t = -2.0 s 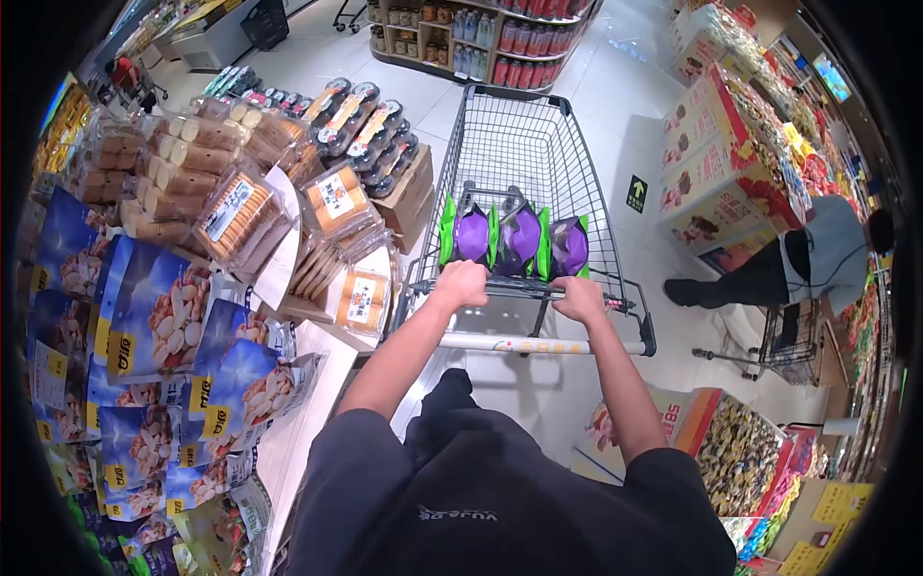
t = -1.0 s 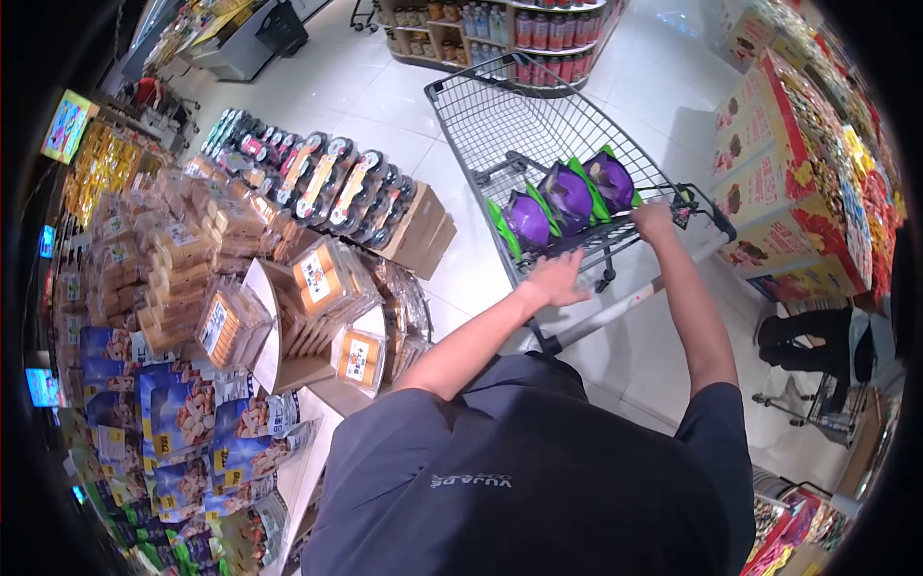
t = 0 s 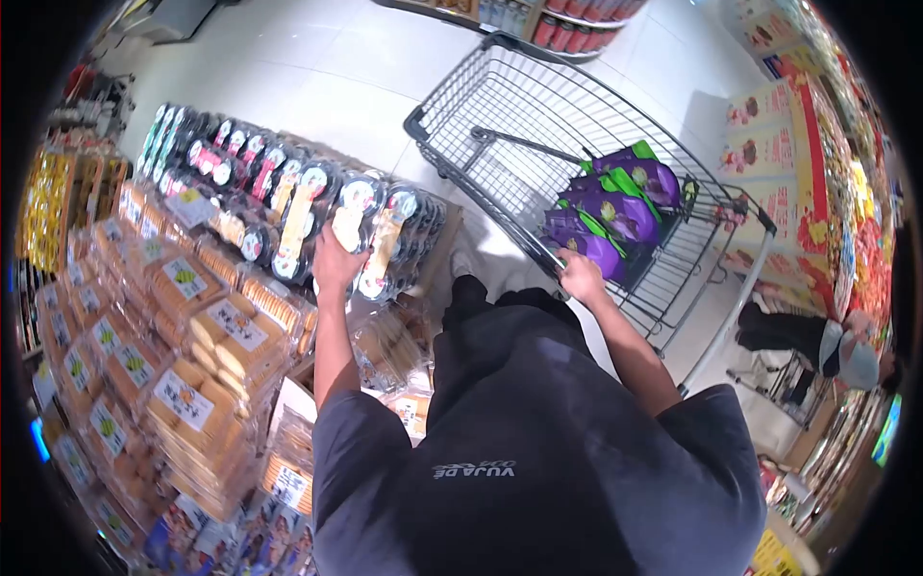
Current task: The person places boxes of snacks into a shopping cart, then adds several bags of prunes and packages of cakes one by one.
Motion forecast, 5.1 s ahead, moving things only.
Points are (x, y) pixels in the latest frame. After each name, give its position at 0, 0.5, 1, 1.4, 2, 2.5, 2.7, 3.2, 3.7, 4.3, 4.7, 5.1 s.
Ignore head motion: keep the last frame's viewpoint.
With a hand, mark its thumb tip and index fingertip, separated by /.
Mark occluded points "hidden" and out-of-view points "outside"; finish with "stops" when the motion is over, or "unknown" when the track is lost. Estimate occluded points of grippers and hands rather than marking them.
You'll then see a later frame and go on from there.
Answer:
metal shopping cart: (577, 180) (592, 184) (583, 186) (575, 181) (542, 166) (544, 159) (556, 159) (577, 167) (573, 181) (574, 172) stops
yellow-label snack cup pack: (349, 226) (487, 143) (565, 151) (564, 163) stops
yellow-label snack cup pack: (301, 219) (301, 219) (301, 219) (301, 219) (301, 219) (316, 203) (319, 195) (536, 88) (533, 140) (541, 143) stops
left hand: (369, 253)/(330, 224) (520, 174)/(475, 133) (578, 172)/(554, 141) (572, 180)/(556, 157) (423, 133)/(400, 118) (333, 231)/(292, 211) (338, 218)/(297, 199) (545, 117)/(513, 79) (543, 158)/(517, 133) (548, 131)/(534, 116) (396, 212)/(369, 202) (419, 256)/(386, 221)

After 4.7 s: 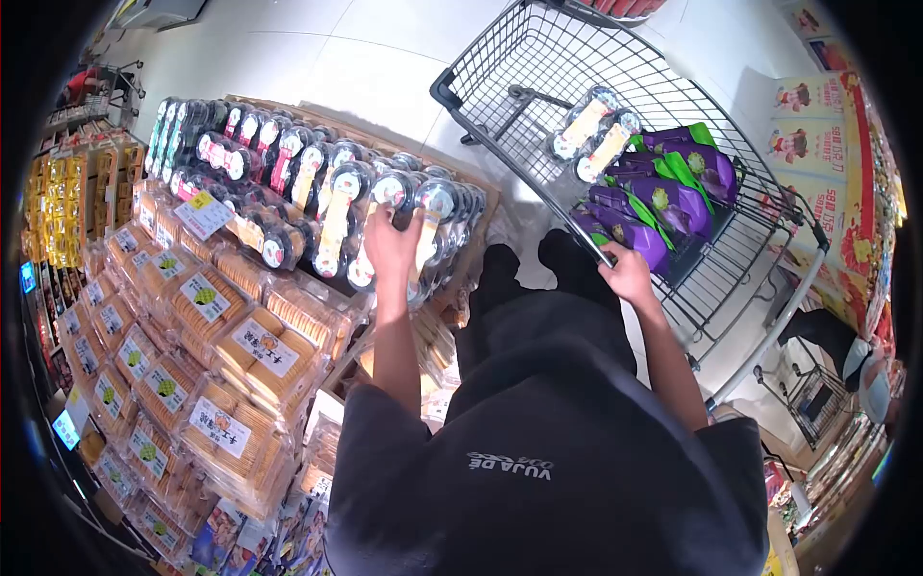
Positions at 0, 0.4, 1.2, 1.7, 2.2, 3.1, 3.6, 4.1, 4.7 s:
metal shopping cart: (620, 173) (625, 171) (646, 185) (633, 193) (625, 184) (629, 178) (645, 176) (650, 183) (642, 186)
yellow-label snack cup pack: (430, 230) (427, 232) (598, 158) (542, 181) (537, 173) stops
yellow-label snack cup pack: (378, 226) (378, 226) hidden hidden hidden (387, 228) (499, 173) (631, 135) (608, 165)
left hand: (424, 215)/(393, 204) (450, 257)/(414, 221) (585, 179)/(624, 154) (543, 191)/(567, 183) (583, 170)/(586, 155) (404, 249)/(370, 221) (515, 208)/(462, 145) (629, 161)/(611, 119) (613, 188)/(590, 150)
right hand: (603, 265)/(602, 250) (603, 267)/(605, 252) (601, 275)/(608, 265) (595, 283)/(601, 269) (598, 282)/(603, 266) (604, 268)/(607, 253) (604, 269)/(606, 255) (595, 274)/(600, 258) (596, 276)/(603, 260)

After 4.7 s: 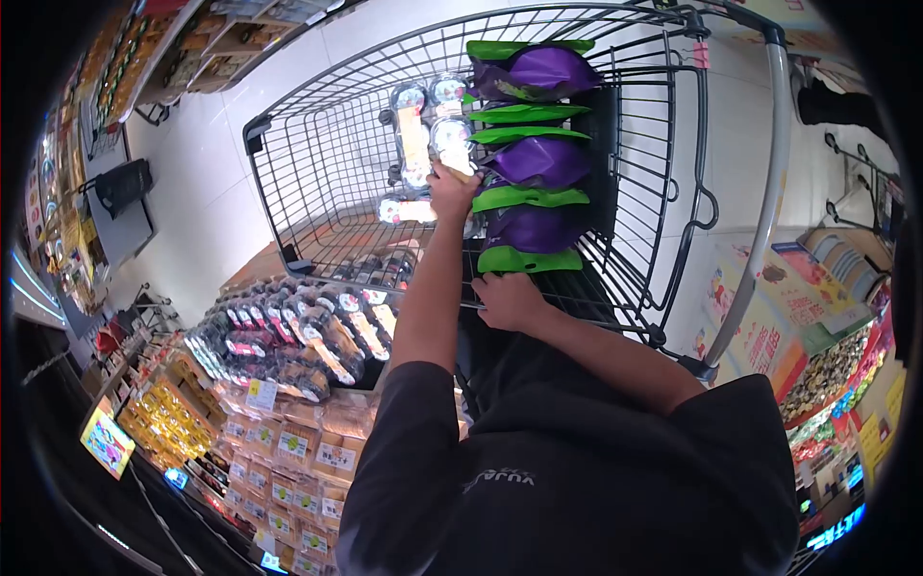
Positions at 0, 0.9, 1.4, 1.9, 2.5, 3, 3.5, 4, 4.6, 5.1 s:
metal shopping cart: (483, 173) (431, 222) (429, 223) (439, 201) (471, 167) (452, 185) (427, 212) (441, 211) (473, 205) (476, 189)
yellow-label snack cup pack: (454, 166) (477, 173) stops
yellow-label snack cup pack: hidden (322, 354) (317, 346) (285, 296) (405, 178) (455, 174) stops
yellow-label snack cup pack: (391, 324) (391, 324) (391, 324) (391, 324) (391, 324) (391, 324) (382, 323) (384, 322) (371, 343) (323, 373)
left hand: (480, 176)/(434, 161) (346, 353)/(314, 363) (342, 347)/(316, 351) (315, 321)/(267, 296) (434, 187)/(384, 182) (381, 215)/(355, 206) (395, 321)/(375, 325) (401, 316)/(375, 323) (398, 344)/(374, 347) (355, 380)/(323, 372)
right hand: (481, 313)/(483, 290) (489, 305)/(485, 286) (489, 304)/(490, 286) (491, 306)/(487, 282) (497, 312)/(501, 291) (513, 308)/(509, 287) (516, 302)/(511, 288) (528, 296)/(526, 280) (554, 272)/(551, 260) (558, 272)/(557, 262)

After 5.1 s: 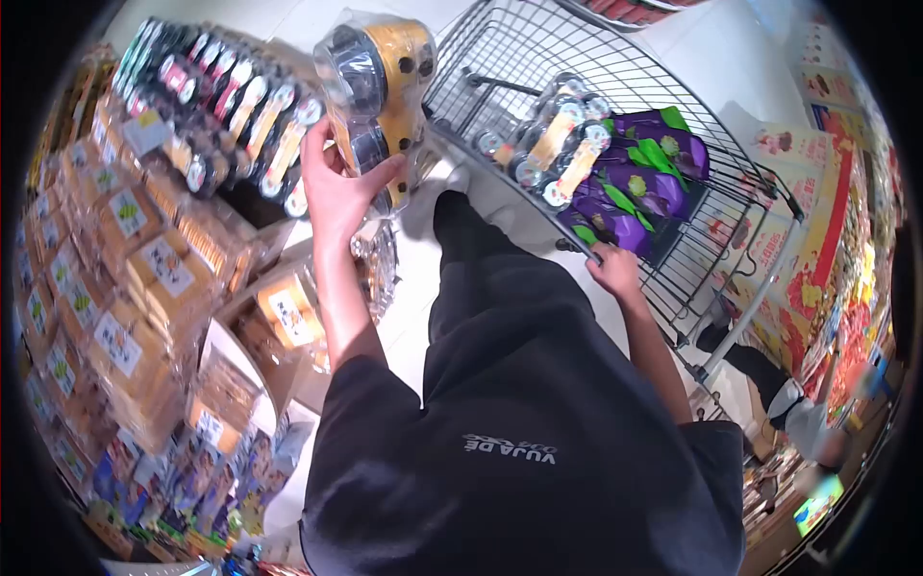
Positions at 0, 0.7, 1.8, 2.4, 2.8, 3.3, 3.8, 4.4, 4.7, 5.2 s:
yellow-label snack cup pack: (375, 112) (518, 67) (528, 68) (528, 73) (536, 77) (537, 73) (531, 78) (525, 88) (514, 92) (518, 91)
left hand: (402, 160)/(352, 119) (540, 88)/(500, 62) (548, 87)/(512, 60) (544, 94)/(521, 59) (546, 98)/(530, 61) (559, 81)/(556, 45) (548, 88)/(533, 52) (523, 123)/(502, 90) (498, 127)/(487, 113) (499, 127)/(482, 110)

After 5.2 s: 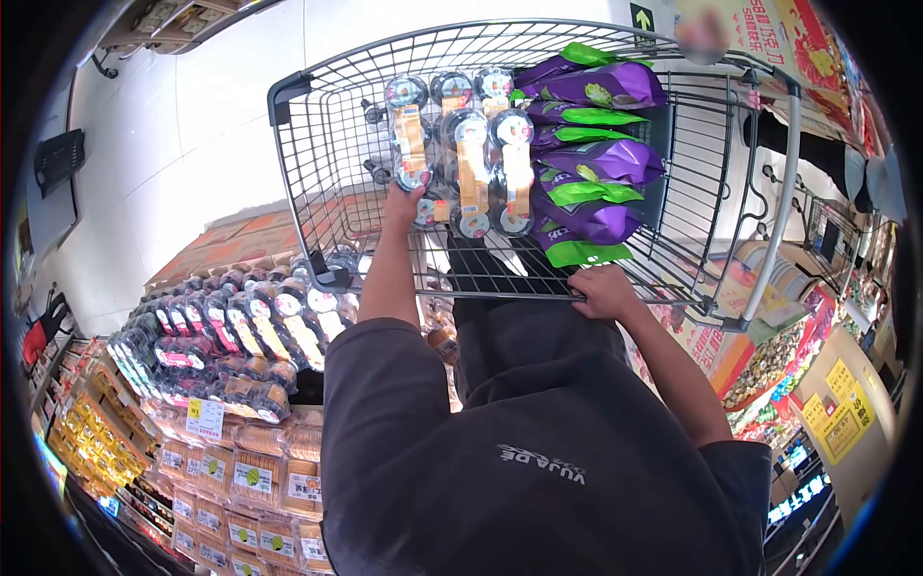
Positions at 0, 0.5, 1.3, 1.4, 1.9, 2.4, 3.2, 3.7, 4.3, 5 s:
metal shopping cart: (522, 163) (511, 164) (510, 175) (513, 177) (525, 169) (531, 167) (533, 169) (511, 180) (508, 175) (518, 173)
yellow-label snack cup pack: (410, 134) (389, 148) stops
yellow-label snack cup pack: hidden hidden (335, 326) (334, 327) (338, 331) (300, 247) (417, 178) (420, 195) stops
yellow-label snack cup pack: (306, 333) (306, 333) (306, 333) (306, 333) (306, 333) (306, 333) (306, 333) (299, 337) (303, 328) (292, 347)
left hand: (423, 189)/(398, 181) (410, 184)/(405, 181) (357, 333)/(324, 343) (360, 334)/(324, 342) (368, 339)/(327, 350) (372, 262)/(279, 249) (444, 196)/(395, 170) (302, 323)/(273, 332) (324, 325)/(291, 333) (309, 337)/(281, 348)

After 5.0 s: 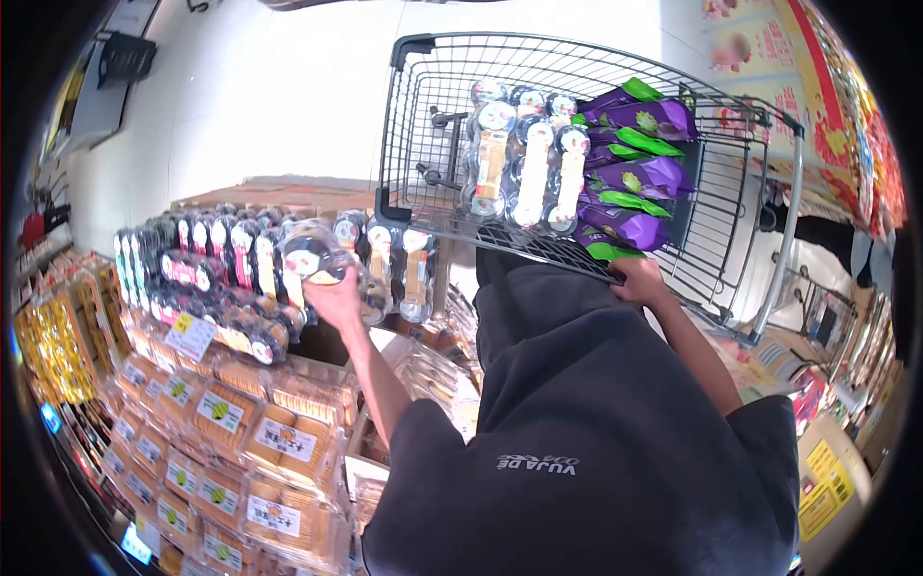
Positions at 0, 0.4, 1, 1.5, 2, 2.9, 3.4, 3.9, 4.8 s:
metal shopping cart: (580, 166) (587, 166) (608, 166) (604, 156) (605, 155) (608, 140) (624, 147) (645, 124) (572, 54)
yellow-label snack cup pack: (490, 158) (490, 158) (490, 158) (490, 158) (510, 139) (538, 134) (674, 173) stops
yellow-label snack cup pack: (329, 269) (492, 117) (575, 88) (586, 79) (638, 74) stops
left hand: (350, 266)/(313, 273) (477, 156)/(453, 93) (552, 110)/(565, 87) (561, 110)/(568, 72) (532, 178)/(510, 143) (522, 98)/(488, 83) (531, 208)/(520, 203) (505, 173)/(457, 169) unknown
right hand: (612, 289)/(612, 271) (612, 290)/(611, 273) (607, 294)/(607, 272) (602, 291)/(607, 274) (602, 288)/(603, 271) (597, 282)/(602, 274) (740, 261)/(746, 235) (775, 217)/(769, 211) (657, 92)/(650, 86)

